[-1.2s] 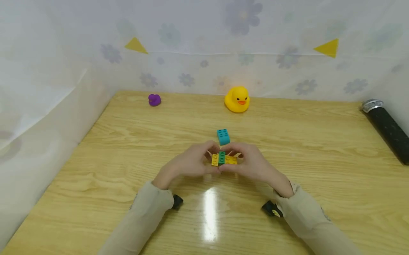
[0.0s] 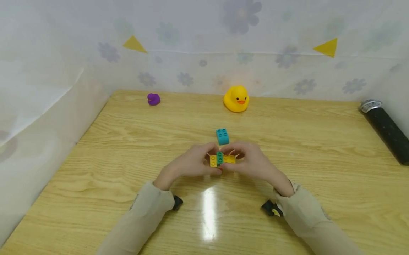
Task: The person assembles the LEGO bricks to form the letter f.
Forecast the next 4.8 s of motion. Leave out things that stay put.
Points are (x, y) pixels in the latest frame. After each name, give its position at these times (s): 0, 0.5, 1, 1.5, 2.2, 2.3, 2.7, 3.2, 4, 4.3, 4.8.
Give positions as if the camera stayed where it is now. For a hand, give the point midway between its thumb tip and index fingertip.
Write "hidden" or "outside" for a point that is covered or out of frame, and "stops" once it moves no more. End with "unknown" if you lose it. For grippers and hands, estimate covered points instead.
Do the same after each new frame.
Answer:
teal curved LEGO brick: (222, 136) (222, 136) (222, 136) (222, 136) (222, 136) (222, 136) (222, 134) (225, 140) (233, 142) (235, 141) (230, 136)
right hand: (223, 159) (222, 162) (225, 161) (233, 144) (228, 138) (227, 138) (224, 138) (229, 142) (236, 143) (237, 141) (234, 138)

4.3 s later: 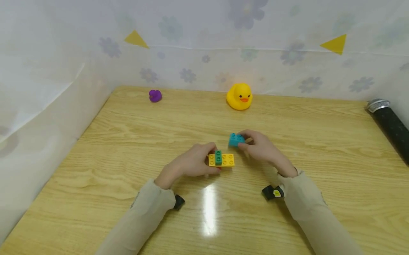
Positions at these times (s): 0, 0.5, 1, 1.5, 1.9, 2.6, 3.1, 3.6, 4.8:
teal curved LEGO brick: (237, 140) (233, 135) (225, 143) (223, 149) stops
right hand: (239, 140) (236, 136) (228, 145) (225, 150) (224, 150) stops

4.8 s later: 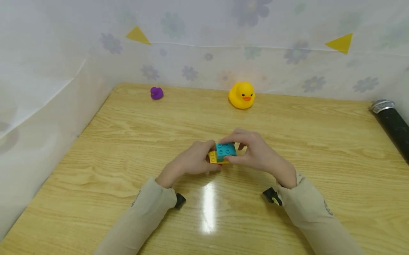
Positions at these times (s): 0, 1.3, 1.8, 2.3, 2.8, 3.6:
yellow LEGO plate on red and green brick stem: (219, 162) (222, 153) (222, 151) (223, 146) stops
small green LEGO brick: (220, 160) (221, 150) (221, 146) (221, 140) (220, 135) (222, 137)
teal curved LEGO brick: (226, 150) (228, 140) (228, 138) (227, 130) (225, 127) (228, 130)
left hand: (221, 161) (223, 152) (220, 147) (220, 143) (218, 139) (218, 143)
right hand: (224, 151) (228, 152) (230, 148) (233, 139) (234, 138) (233, 141)

